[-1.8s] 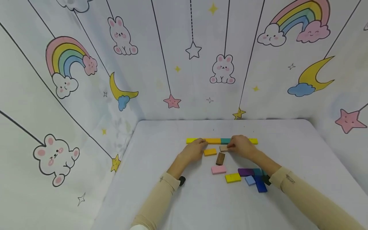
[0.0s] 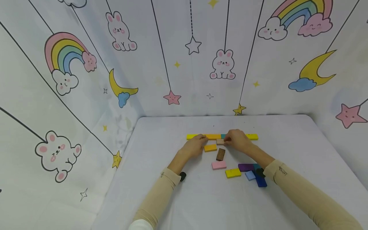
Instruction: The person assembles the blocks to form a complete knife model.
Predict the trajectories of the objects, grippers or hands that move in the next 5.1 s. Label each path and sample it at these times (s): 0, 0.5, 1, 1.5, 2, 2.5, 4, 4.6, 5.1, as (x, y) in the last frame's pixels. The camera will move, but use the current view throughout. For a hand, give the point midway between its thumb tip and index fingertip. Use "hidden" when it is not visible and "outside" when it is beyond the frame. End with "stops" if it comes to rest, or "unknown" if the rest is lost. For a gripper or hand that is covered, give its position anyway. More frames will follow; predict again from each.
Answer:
dark brown block: (221, 155) (221, 155) (221, 155) (221, 155) (225, 155) (231, 153) (236, 143) stops
right hand: (226, 142) (222, 152) (222, 157) (222, 159) (225, 157) (232, 155) (238, 144) stops

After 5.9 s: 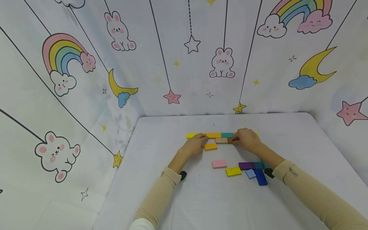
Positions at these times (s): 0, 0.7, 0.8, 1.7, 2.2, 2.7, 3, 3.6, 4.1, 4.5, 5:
purple block: (247, 166) (247, 166) (247, 166) (247, 166) (247, 166) (246, 165) (247, 164) (247, 158) (248, 152) (247, 149) (246, 146)
right hand: (235, 141) (233, 142) (233, 142) (241, 152) (246, 163) (248, 167) (249, 166) (251, 159) (251, 154) (251, 150) (250, 147)

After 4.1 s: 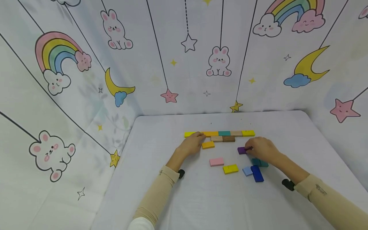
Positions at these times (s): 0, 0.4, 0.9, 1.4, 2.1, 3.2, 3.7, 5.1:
purple block: (244, 150) (244, 147) (243, 144) (242, 141) (241, 139) stops
right hand: (248, 152) (248, 148) (246, 145) (245, 142) (245, 140) (243, 139) (247, 142) (248, 172)

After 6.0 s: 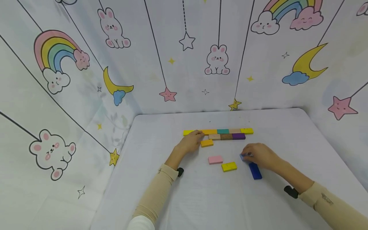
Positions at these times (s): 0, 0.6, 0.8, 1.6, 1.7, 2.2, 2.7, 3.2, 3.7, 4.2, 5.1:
small light blue block: (244, 157) (246, 150) (248, 147) (250, 142) (250, 141) (249, 138) stops
right hand: (245, 158) (247, 151) (249, 149) (252, 143) (252, 142) (252, 141) (251, 140) (251, 139) (250, 138) (250, 137) (256, 143)

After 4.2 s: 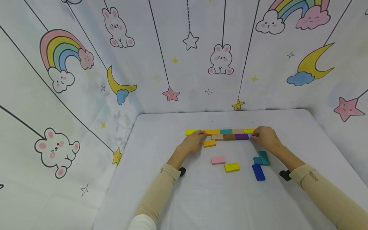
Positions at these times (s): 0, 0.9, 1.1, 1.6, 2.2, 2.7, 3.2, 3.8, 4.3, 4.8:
long teal block: (264, 158) (264, 158) (264, 158) (264, 158) (264, 158) (258, 154) (252, 152) (245, 151) (242, 150) (237, 149)
right hand: (253, 138) (260, 143) (262, 147) (266, 156) (267, 156) (262, 153) (254, 151) (247, 150) (242, 150) (237, 149)

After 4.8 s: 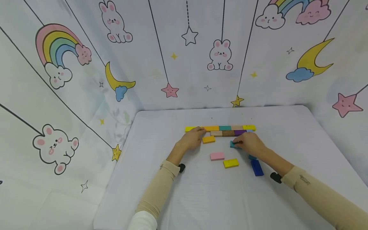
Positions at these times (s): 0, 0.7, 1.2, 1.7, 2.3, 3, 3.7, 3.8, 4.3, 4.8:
long teal block: (236, 145) (233, 143) (231, 141) (230, 140) (228, 140) stops
right hand: (236, 145) (232, 143) (230, 142) (228, 141) (227, 140) (225, 140) (225, 140) (225, 139) (226, 141) (231, 146)

